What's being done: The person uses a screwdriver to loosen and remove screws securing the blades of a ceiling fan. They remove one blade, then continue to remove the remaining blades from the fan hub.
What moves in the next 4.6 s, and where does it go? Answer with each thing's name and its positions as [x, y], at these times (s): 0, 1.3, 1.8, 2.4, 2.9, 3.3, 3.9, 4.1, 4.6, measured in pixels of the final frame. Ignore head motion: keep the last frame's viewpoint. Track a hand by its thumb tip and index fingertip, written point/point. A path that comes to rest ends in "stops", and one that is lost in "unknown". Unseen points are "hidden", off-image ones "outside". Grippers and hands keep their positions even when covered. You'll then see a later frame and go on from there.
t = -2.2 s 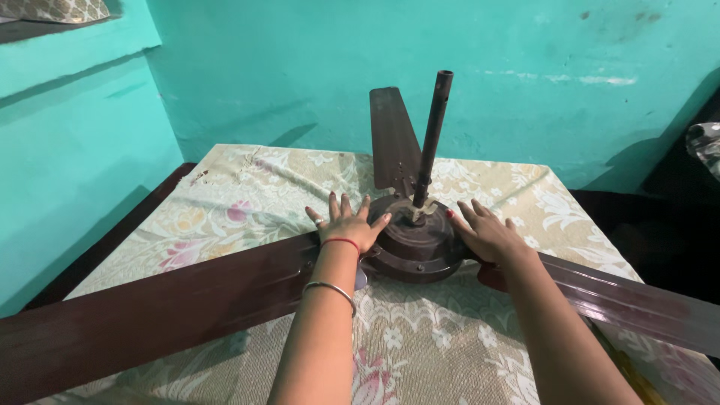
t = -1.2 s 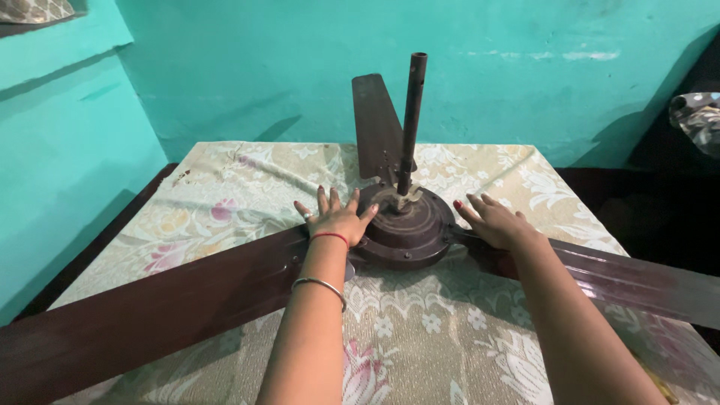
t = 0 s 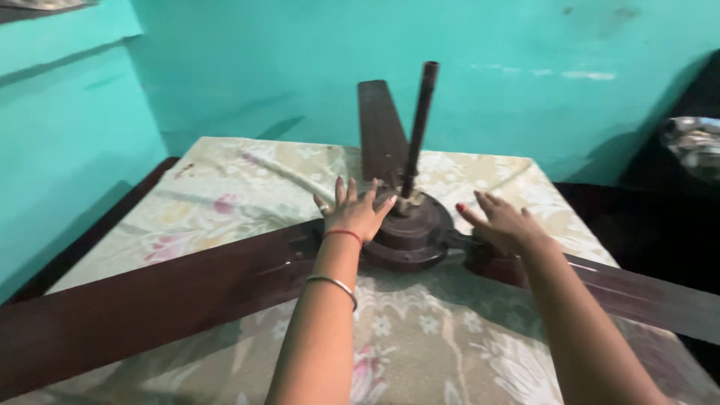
yellow-handled screwdriver: hidden [625, 330] [455, 204] [387, 183] [425, 159] [452, 159] [455, 156] [451, 157] [448, 161]
left hand: [394, 200]/[372, 179] [402, 228]/[386, 211] [408, 240]/[411, 221] [381, 218]/[370, 202] [432, 154]/[419, 119] [445, 192]/[452, 133] [450, 188]/[455, 129] [443, 189]/[446, 130] [440, 190]/[441, 130]
right hand: [460, 211]/[480, 189] [562, 357]/[549, 333] [445, 210]/[452, 203] [412, 217]/[411, 211] [412, 273]/[409, 223] [405, 276]/[413, 215] [407, 274]/[417, 221] [406, 275]/[415, 219] [406, 276]/[413, 215]

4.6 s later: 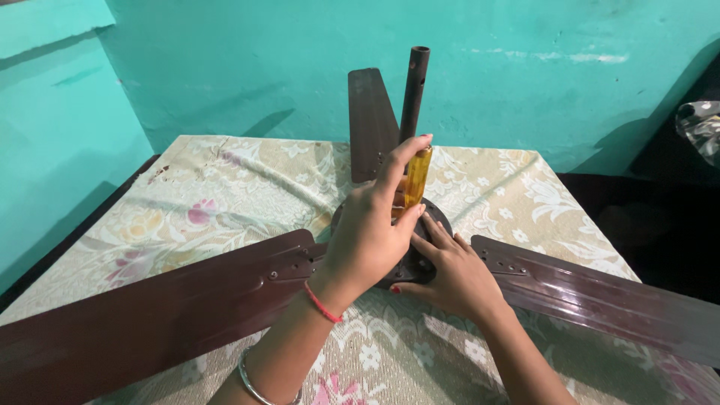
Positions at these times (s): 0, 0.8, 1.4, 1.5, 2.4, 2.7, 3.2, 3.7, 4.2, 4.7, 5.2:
left hand: [425, 204]/[421, 136] [444, 200]/[446, 136] [439, 197]/[444, 130] [446, 195]/[447, 130] [438, 191]/[441, 136] [438, 187]/[443, 131] [431, 185]/[441, 126] [441, 200]/[439, 136] [447, 197]/[447, 134] [441, 188]/[437, 130] [442, 195]/[445, 137]
right hand: [394, 295]/[402, 224] [414, 291]/[409, 229] [409, 293]/[400, 257] [409, 283]/[405, 266] stops

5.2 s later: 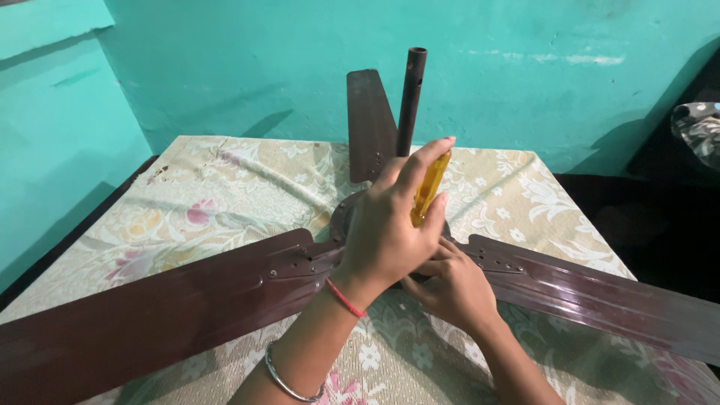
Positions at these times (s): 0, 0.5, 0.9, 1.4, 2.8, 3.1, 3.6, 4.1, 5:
yellow-handled screwdriver: [424, 199] [426, 197] [429, 200] [431, 198] [429, 196] [428, 198] [426, 202] [413, 193] [352, 208]
left hand: [443, 196]/[447, 138] [444, 197]/[441, 138] [444, 198]/[451, 137] [452, 199]/[451, 139] [453, 199]/[446, 132] [445, 199]/[448, 135] [441, 203]/[448, 137] [432, 194]/[418, 138] [352, 198]/[307, 155]
right hand: [406, 283]/[405, 269] [409, 285]/[404, 270] [408, 285]/[411, 271] [407, 281]/[405, 268] [407, 282]/[402, 266] [407, 281]/[406, 269] [407, 284]/[411, 271] [406, 279]/[401, 264] [409, 305]/[408, 296]

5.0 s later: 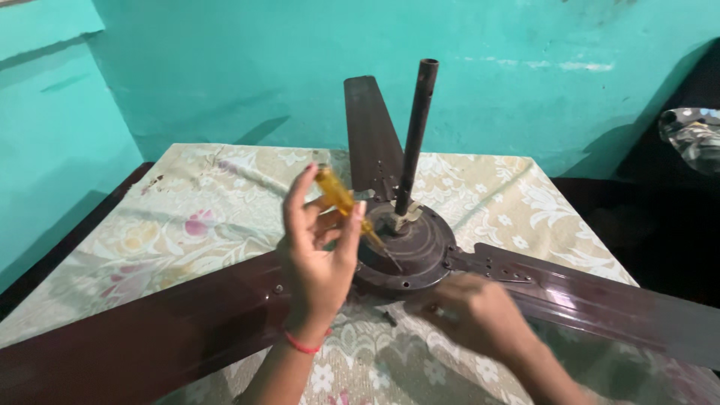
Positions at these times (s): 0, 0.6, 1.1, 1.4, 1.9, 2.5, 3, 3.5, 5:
yellow-handled screwdriver: [358, 218] [466, 192] [477, 191] [474, 184] [489, 186] [488, 191] [492, 190] [490, 186] [485, 186]
left hand: [357, 208]/[313, 166] [480, 195]/[477, 143] [488, 196]/[492, 143] [484, 189]/[491, 131] [507, 191]/[515, 132] [498, 190]/[519, 127] [508, 192]/[519, 134] [495, 184]/[521, 127] [505, 189]/[520, 127]
right hand: [414, 313]/[412, 304] [447, 296]/[461, 234] [446, 296]/[456, 241] [464, 319]/[466, 236] [482, 312]/[469, 244] [472, 314]/[465, 242] [493, 320]/[479, 241] [487, 320]/[477, 243] [458, 311]/[458, 239]

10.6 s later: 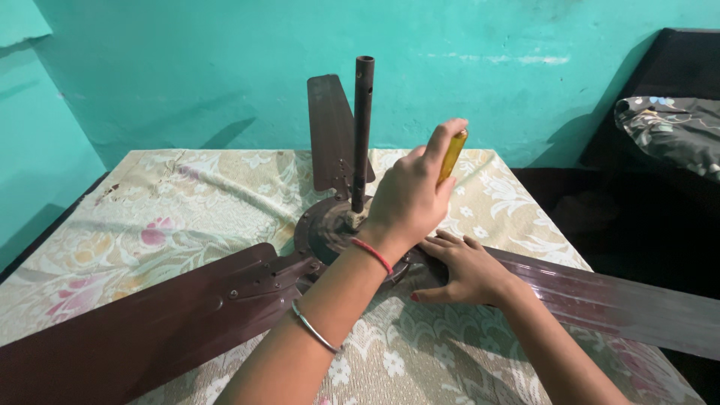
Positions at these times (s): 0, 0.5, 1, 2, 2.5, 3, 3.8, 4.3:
yellow-handled screwdriver: [443, 175] [443, 179] [439, 181] [437, 179] [440, 180] [424, 171] [438, 177] [438, 181]
left hand: [457, 176]/[463, 117] [458, 178]/[465, 127] [459, 181]/[461, 125] [454, 181]/[459, 120] [463, 181]/[468, 119] [445, 174]/[436, 114] [450, 181]/[455, 122] [451, 185]/[454, 127]

